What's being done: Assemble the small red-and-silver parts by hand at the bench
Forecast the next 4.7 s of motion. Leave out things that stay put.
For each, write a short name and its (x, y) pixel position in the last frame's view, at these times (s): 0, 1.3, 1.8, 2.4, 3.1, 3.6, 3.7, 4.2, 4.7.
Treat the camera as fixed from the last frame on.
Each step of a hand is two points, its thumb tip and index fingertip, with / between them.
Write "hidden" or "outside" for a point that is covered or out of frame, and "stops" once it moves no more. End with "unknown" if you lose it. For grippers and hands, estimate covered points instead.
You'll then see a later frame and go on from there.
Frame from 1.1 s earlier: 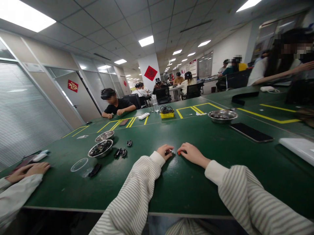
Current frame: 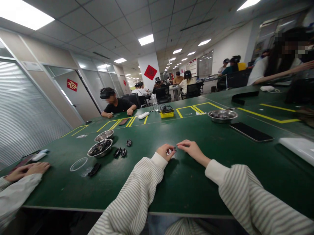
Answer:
small red cap: (177, 146) (176, 149) (156, 145) (149, 142) (180, 155) (180, 155) (180, 155) (179, 149) (177, 150)
small silver-and-black part: (172, 149) (172, 150) hidden hidden (142, 145) (147, 144) (148, 143) (173, 150) (172, 150)
left hand: (174, 152)/(174, 149) (175, 152)/(175, 149) (156, 144)/(157, 143) (145, 144)/(143, 142) (179, 159)/(182, 152) (145, 144)/(145, 143) (148, 145)/(150, 144) (174, 153)/(176, 147) (175, 153)/(176, 148)
right hand: (179, 147)/(177, 146) (177, 150)/(176, 150) (178, 151)/(175, 150) (178, 152)/(175, 151) (183, 147)/(179, 147) (182, 157)/(179, 155) (181, 155)/(179, 154) (179, 152)/(176, 149) (178, 152)/(176, 150)

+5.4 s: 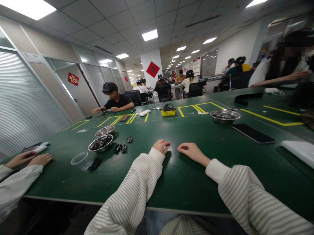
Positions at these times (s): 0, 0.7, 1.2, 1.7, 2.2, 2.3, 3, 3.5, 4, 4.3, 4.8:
small red cap: (161, 144) (148, 139) (163, 145) (180, 152) (179, 153) (179, 152) (178, 149) (177, 149) (164, 145) (157, 143) (146, 140)
small silver-and-black part: hidden hidden hidden (141, 141) (146, 141) (149, 141) (172, 149) (173, 150) hidden hidden hidden
left hand: (168, 146)/(170, 145) (144, 141)/(143, 138) (156, 143)/(156, 142) (176, 153)/(176, 147) (146, 141)/(147, 141) (150, 142)/(152, 141) (174, 152)/(177, 147) (175, 152)/(177, 147) (168, 147)/(170, 146) (147, 141)/(148, 140) (143, 141)/(142, 139)

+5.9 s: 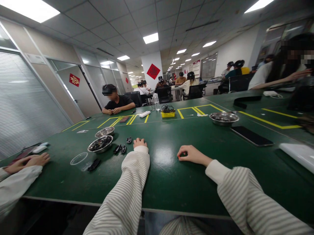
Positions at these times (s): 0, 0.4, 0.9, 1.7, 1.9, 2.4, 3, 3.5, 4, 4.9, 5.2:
small red cap: (179, 157) (179, 154) (178, 149) (178, 152) (166, 148) (145, 141) hidden hidden hidden hidden (180, 152)
small silver-and-black part: hidden (163, 147) (173, 150) (173, 152) hidden hidden hidden (139, 143) (139, 143) (152, 145) (169, 152)
left hand: (147, 143)/(146, 141) (163, 149)/(165, 144) (175, 154)/(175, 149) (175, 154)/(177, 151) (164, 146)/(165, 145) (144, 143)/(143, 140) (152, 145)/(153, 145) (173, 153)/(174, 152) (178, 156)/(179, 156) (153, 145)/(153, 143) (169, 153)/(169, 149)
right hand: (180, 160)/(178, 157) (178, 155)/(177, 153) (178, 152)/(175, 149) (178, 152)/(176, 152) (178, 152)/(175, 151) (178, 152)/(175, 152) (179, 153)/(175, 152) (180, 150)/(177, 149) (178, 153)/(176, 153) (179, 153)/(179, 153) (179, 154)/(180, 152)

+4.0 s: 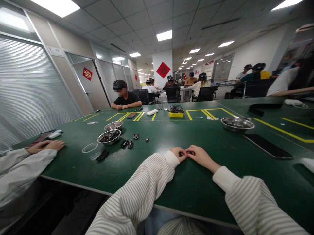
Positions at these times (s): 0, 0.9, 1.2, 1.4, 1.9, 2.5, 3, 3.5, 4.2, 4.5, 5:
small red cap: hidden hidden (187, 154) (189, 155) (186, 151) (184, 151) (184, 150) (184, 151) (163, 142) (155, 139) hidden
small silver-and-black part: (147, 140) (160, 143) (177, 151) (179, 152) (181, 152) (181, 151) (180, 150) (180, 150) hidden hidden hidden
left hand: (186, 157)/(187, 157) (160, 143)/(160, 141) (176, 153)/(177, 149) (180, 156)/(180, 152) (182, 155)/(182, 152) (183, 154)/(182, 151) (184, 154)/(182, 150) (184, 154)/(183, 149) (156, 141)/(156, 140) (152, 140)/(150, 138) (161, 143)/(161, 142)

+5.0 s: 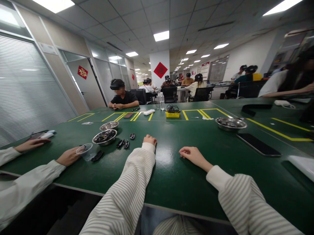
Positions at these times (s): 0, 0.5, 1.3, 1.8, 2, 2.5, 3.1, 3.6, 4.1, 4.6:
small red cap: hidden hidden (184, 154) (181, 152) (180, 151) (179, 150) (180, 151) (159, 143) (141, 137) (156, 142)
small silver-and-black part: hidden (145, 140) (151, 139) (169, 147) (175, 151) (175, 151) hidden hidden hidden (138, 144)
left hand: (157, 142)/(157, 142) (186, 156)/(181, 154) (151, 141)/(152, 138) (168, 150)/(172, 145) (175, 154)/(178, 149) (177, 154)/(178, 149) (177, 153)/(179, 151) (145, 138)/(145, 139) (141, 143)/(138, 140) (163, 147)/(159, 142)

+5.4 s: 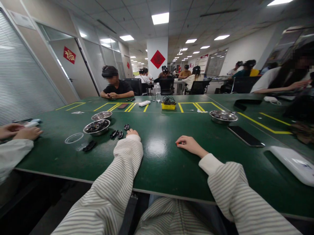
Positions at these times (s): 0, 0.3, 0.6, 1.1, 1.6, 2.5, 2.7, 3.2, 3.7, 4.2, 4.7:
small red cap: (177, 144) (175, 144) (176, 142) (174, 141) (174, 140) (144, 131) (144, 130) (158, 136) (174, 145) (174, 145) (173, 141)
small silver-and-black part: (151, 137) (159, 138) (169, 140) (170, 141) (171, 141) hidden hidden (138, 131) (138, 131) (146, 132) (170, 141)
left hand: (138, 134)/(138, 133) (157, 139)/(159, 134) (168, 144)/(170, 139) (171, 144)/(173, 139) (172, 144)/(173, 139) (142, 131)/(143, 128) (139, 131)/(139, 128) (155, 136)/(155, 135) (171, 145)/(171, 139) (145, 133)/(147, 131) (171, 144)/(173, 140)

